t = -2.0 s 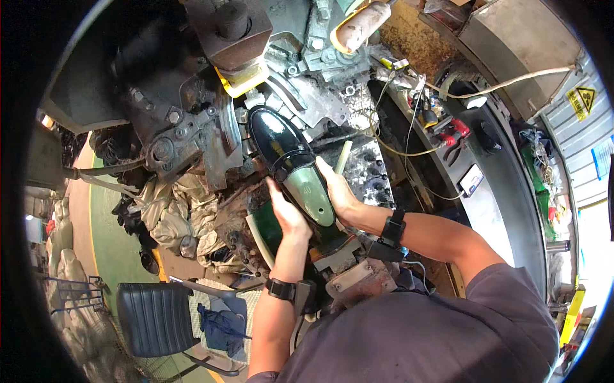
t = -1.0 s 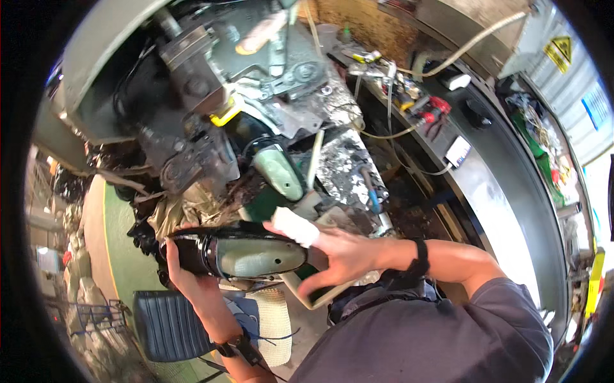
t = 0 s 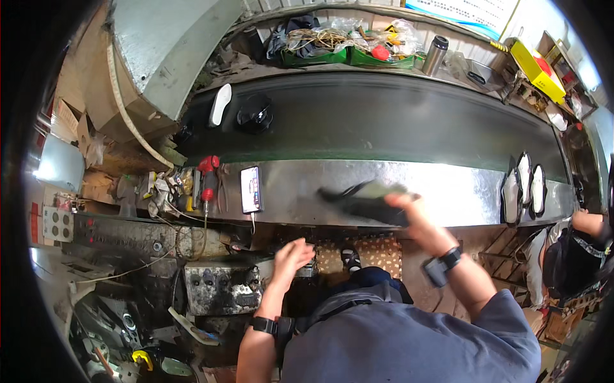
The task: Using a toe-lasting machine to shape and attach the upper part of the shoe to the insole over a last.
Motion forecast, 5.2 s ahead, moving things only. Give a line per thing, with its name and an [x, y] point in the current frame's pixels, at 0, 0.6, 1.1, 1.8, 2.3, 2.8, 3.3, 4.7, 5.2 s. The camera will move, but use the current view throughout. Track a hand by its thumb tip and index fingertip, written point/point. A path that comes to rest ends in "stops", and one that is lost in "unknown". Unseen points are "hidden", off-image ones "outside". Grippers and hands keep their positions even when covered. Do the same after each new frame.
glossy black shoe on a green last: [173, 366] [173, 366] [173, 366] [173, 366] [173, 366] [163, 357] [253, 238] [488, 138] [488, 138]
glossy black shoe on a green last: [369, 202] [497, 145] stops
left hand: [300, 242]/[305, 241] [274, 227]/[257, 212] [271, 204]/[245, 187] [190, 266]/[175, 263] [174, 355]/[164, 375] [176, 352]/[173, 361] [233, 271]/[227, 263] [261, 238]/[259, 234] [267, 193]/[255, 181]
right hand: [390, 200]/[387, 191] [430, 206]/[437, 202] [437, 264]/[440, 261] [336, 216]/[336, 213] [286, 230]/[273, 222] [299, 223]/[298, 214] [273, 191]/[269, 188] [352, 226]/[353, 214] [386, 224]/[384, 209]

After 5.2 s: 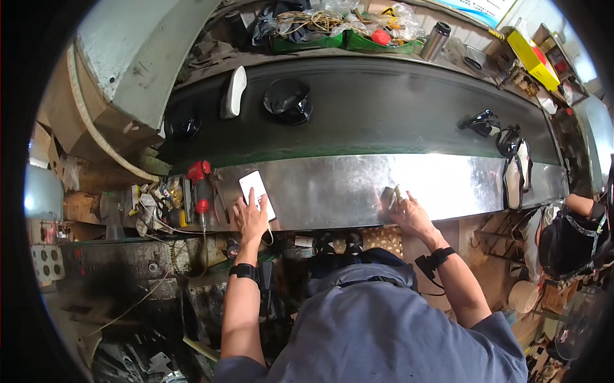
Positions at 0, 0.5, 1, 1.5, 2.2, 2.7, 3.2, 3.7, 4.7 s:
black patent shoe upper: [288, 101] [288, 101] [288, 101] [317, 99] [360, 186] [384, 237] [352, 204] [392, 191] [387, 187]
left hand: [266, 200]/[249, 188] [253, 224]/[240, 213] [265, 237]/[248, 223] [269, 238]/[254, 219] [354, 173]/[373, 179] [357, 200]/[370, 226] [308, 174]/[329, 178] [271, 233]/[258, 222] [283, 234]/[267, 219]
right hand: [397, 219]/[393, 204] [387, 205]/[391, 196] [305, 112]/[330, 115] [349, 91]/[349, 98] [375, 217]/[382, 186] [392, 268]/[395, 220] [349, 242]/[359, 202] [413, 198]/[413, 177] [417, 209]/[414, 194]

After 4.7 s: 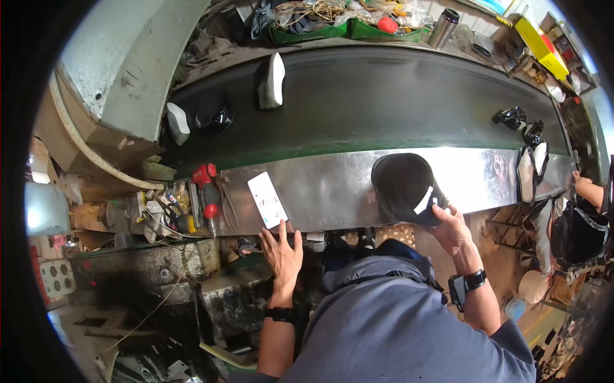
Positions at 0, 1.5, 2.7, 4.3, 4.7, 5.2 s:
black patent shoe upper: [409, 189] [442, 183] [391, 184] outside outside outside
green shoe last with white insole: [272, 80] [370, 133] [406, 211] outside outside outside
left hand: [297, 234]/[280, 219] [335, 147]/[344, 133] [363, 147]/[358, 154] [200, 361]/[205, 358] outside outside
right hand: [437, 208]/[432, 191] [441, 179]/[431, 176] [397, 250]/[393, 236] [257, 347]/[256, 339] outside [203, 375]/[206, 375]

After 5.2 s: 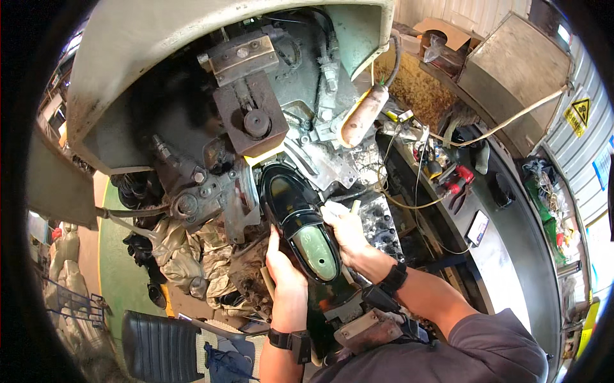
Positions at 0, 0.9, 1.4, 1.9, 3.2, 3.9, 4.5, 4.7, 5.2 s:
black patent shoe upper: [291, 201] [285, 196] [286, 199] [285, 203] [294, 204] [484, 224] stops
green shoe last with white insole: [315, 250] [317, 253] [317, 254] [320, 257] [319, 251] [324, 239] stops
left hand: [271, 227]/[286, 218] [277, 231]/[290, 225] [274, 229]/[290, 219] [281, 234]/[291, 231] [277, 230]/[290, 225] [450, 260]/[448, 252] [467, 230]/[464, 203] [469, 230]/[464, 205] [503, 233]/[511, 213]
right hand: [323, 208]/[321, 211] [323, 209]/[317, 207] [322, 214]/[318, 207] [326, 214]/[323, 211] [328, 205]/[324, 207] [461, 283]/[462, 281] [483, 332]/[491, 325] [487, 331]/[491, 331] [507, 271]/[506, 273]

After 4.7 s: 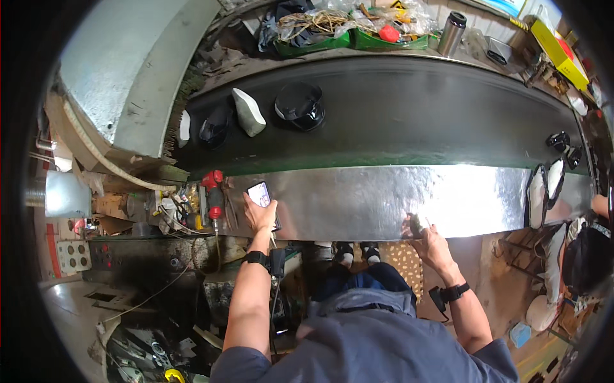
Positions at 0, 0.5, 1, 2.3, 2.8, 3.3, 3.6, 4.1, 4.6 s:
black patent shoe upper: [299, 105] [299, 105] [382, 191] [364, 212] [355, 199] [355, 218] [349, 223] [279, 270] [211, 368]
green shoe last with white insole: [248, 112] [248, 112] [248, 112] [381, 238] [363, 231] [369, 249] [370, 251] [318, 296] [249, 375]
left hand: [272, 202]/[243, 193] [298, 156]/[278, 132] [294, 106]/[282, 91] [343, 164]/[361, 181] [338, 160]/[334, 164] [353, 192]/[336, 183] [341, 192]/[329, 188] [229, 271]/[221, 269] [194, 372]/outside
right hand: [413, 242]/[420, 233] [353, 175]/[362, 166] [413, 223]/[418, 213] [390, 266]/[390, 250] [350, 247]/[382, 214] [365, 264]/[377, 231] [366, 267]/[377, 230] [273, 278]/[272, 267] [203, 374]/[212, 371]

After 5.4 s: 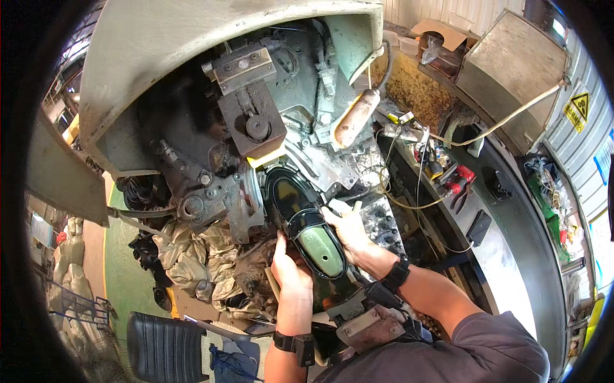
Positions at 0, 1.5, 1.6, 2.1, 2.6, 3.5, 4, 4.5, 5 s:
black patent shoe upper: hidden hidden hidden hidden hidden [273, 360] [344, 313] [499, 285] [547, 324]
green shoe last with white insole: hidden hidden hidden hidden hidden [306, 367] [381, 333] [504, 291] [548, 328]
left hand: [278, 232]/[291, 225] [278, 233]/[291, 225] [277, 232]/[291, 224] [282, 330]/[281, 328] [291, 310]/[290, 303] [238, 361]/[228, 345] [266, 270]/[282, 246] [474, 257]/[473, 261] [453, 297]/[448, 283]
right hand: [323, 208]/[322, 206] [326, 210]/[318, 211] [325, 211]/[317, 210] [398, 218]/[393, 222] [417, 228]/[411, 232] [379, 298]/[376, 280] [381, 360]/[410, 306] [506, 305]/[508, 287] [547, 323]/[542, 322]

